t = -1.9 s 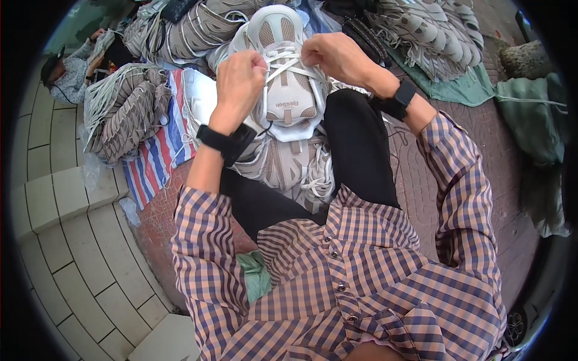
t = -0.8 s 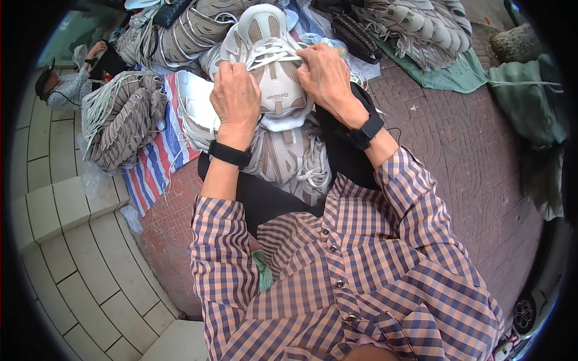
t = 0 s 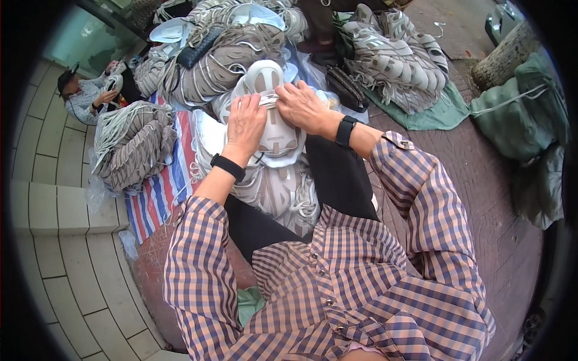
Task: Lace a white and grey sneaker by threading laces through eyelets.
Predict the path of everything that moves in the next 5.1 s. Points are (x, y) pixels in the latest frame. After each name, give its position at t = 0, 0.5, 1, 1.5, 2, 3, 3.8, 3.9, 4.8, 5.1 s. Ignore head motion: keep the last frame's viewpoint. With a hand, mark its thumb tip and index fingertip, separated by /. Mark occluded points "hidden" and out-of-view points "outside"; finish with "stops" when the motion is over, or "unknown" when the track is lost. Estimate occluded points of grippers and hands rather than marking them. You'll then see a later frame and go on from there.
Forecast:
white and grey sneaker upper: (273, 110) (266, 121) (266, 121) (271, 107) (270, 113) (279, 109) stops
white shoelace: (270, 97) (261, 132) (275, 183) (283, 126) (278, 114) (271, 107) (273, 109) (273, 109) (274, 109) (279, 103)
left hand: (258, 120)/(259, 116) (303, 249)/(303, 245) (285, 346)/(300, 334) (268, 103)/(265, 99) (261, 116)/(261, 118) (101, 255)/(100, 246) (263, 127)/(260, 119) (264, 125)/(261, 120) (127, 257)/(125, 254) (159, 206)/(159, 199)
right hand: (285, 109)/(284, 105) (302, 257)/(289, 259) (313, 246)/(301, 244) (329, 238)/(322, 231) (415, 191)/(407, 193) (287, 105)/(292, 108) (335, 137)/(329, 124) (335, 140)/(327, 118) (466, 159)/(464, 153) (383, 122)/(378, 120)

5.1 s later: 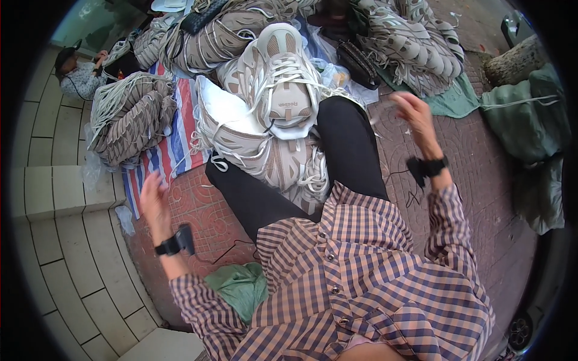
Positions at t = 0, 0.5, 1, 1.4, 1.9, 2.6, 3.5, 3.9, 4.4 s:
white shoelace: (288, 72) (286, 74) (271, 78) (252, 56) (275, 71) (278, 71) (283, 71) (279, 70) (280, 67)
left hand: (155, 181)/(155, 173) (268, 86)/(268, 78) (116, 153)/(120, 148) (103, 142)/(102, 131) (253, 68)/(253, 66) (255, 82)/(256, 78) (270, 93)/(256, 82) (258, 94)/(256, 82) (268, 90)/(262, 84)
right hand: (398, 100)/(392, 98) (315, 79)/(312, 77) (284, 81)/(280, 70) (266, 58)/(271, 61) (277, 78)/(272, 90) (298, 79)/(309, 70) (312, 86)/(311, 78) (310, 93)/(301, 82) (301, 91)/(301, 86)

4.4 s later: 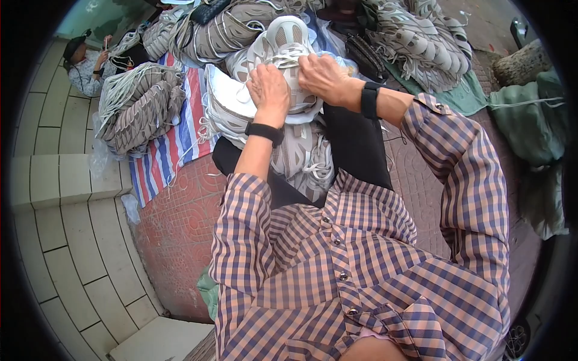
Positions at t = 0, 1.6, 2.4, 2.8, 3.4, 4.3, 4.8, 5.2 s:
white shoelace: (289, 57) (285, 59) (278, 63) (277, 62) (291, 53) (295, 56) (297, 57) (295, 67)
left hand: (277, 79)/(271, 73) (300, 122)/(303, 120) (301, 110)/(302, 106) (272, 75)/(273, 71) (282, 71)/(282, 66) (289, 75)/(285, 62) (288, 71)/(285, 66) (229, 72)/(230, 72)
right hand: (310, 81)/(309, 76) (304, 74)/(304, 70) (297, 74)/(292, 69) (285, 64)/(287, 59) (293, 50)/(297, 47) (304, 74)/(307, 72) (306, 77)/(312, 73) (354, 88)/(356, 87)

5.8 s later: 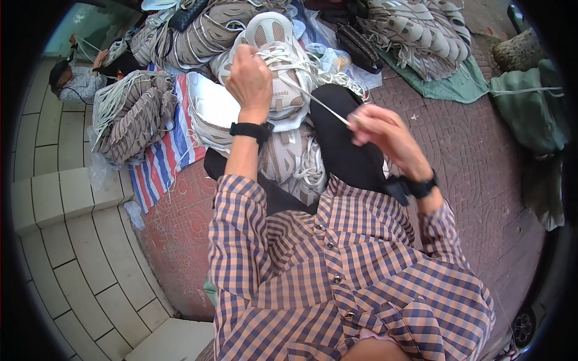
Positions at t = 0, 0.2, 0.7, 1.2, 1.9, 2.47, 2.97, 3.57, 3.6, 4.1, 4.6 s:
left hand: (262, 55)/(258, 51) (244, 61)/(240, 59) (261, 80)/(249, 79) (271, 103)/(267, 96) (159, 193)/(156, 186) (278, 90)/(270, 82) (249, 100)/(240, 98) (260, 89)/(260, 88) (259, 91)/(258, 91) (244, 104)/(251, 93) (252, 87)/(252, 72)
right hand: (367, 119)/(361, 125) (446, 181)/(439, 182) (436, 177)/(433, 182) (299, 73)/(303, 64) (313, 61)/(314, 61) (320, 57)/(321, 60) (305, 74)/(313, 74) (301, 74)/(298, 71) (300, 75)/(298, 73) (299, 78)/(307, 75) (297, 83)/(304, 80)

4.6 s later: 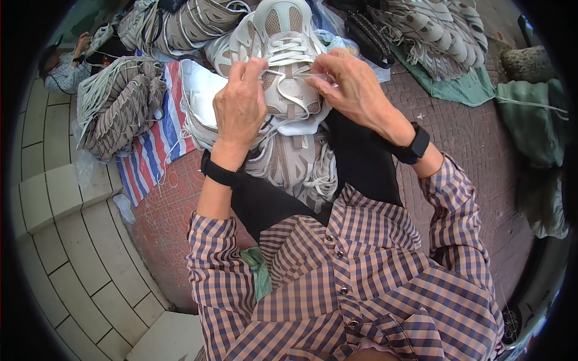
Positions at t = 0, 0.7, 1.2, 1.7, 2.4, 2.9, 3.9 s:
white shoelace: (289, 56) (266, 62) (291, 57) (288, 56) (291, 56) stops
left hand: (256, 82)/(257, 65) (258, 77)/(242, 64) (275, 73)/(281, 66) (272, 71)/(266, 69) (266, 68)/(266, 64) (278, 97)/(270, 79) (270, 69)/(261, 67)
right hand: (311, 81)/(318, 78) (277, 79)/(282, 78) (318, 81)/(309, 72) (314, 71)/(318, 59) (369, 73)/(373, 69) (388, 129)/(392, 123) (331, 64)/(334, 61)

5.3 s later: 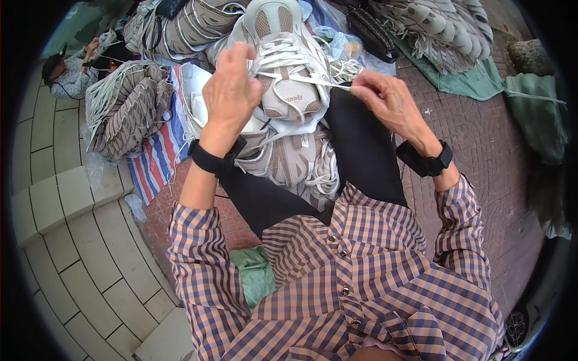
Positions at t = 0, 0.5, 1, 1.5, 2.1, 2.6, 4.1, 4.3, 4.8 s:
left hand: (251, 78)/(246, 57) (256, 82)/(261, 73) (279, 75)/(266, 70) (268, 77)/(262, 83) (257, 78)/(257, 81) (269, 81)/(251, 80) (253, 76)/(252, 73) (255, 72)/(255, 70) (269, 88)/(269, 82)
right hand: (357, 86)/(362, 90) (328, 82)/(336, 84) (339, 79)/(344, 75) (308, 69)/(309, 66) (306, 68)/(313, 52) (339, 83)/(336, 68) (317, 73)/(323, 71) (317, 69)/(320, 66) (313, 79)/(324, 66)

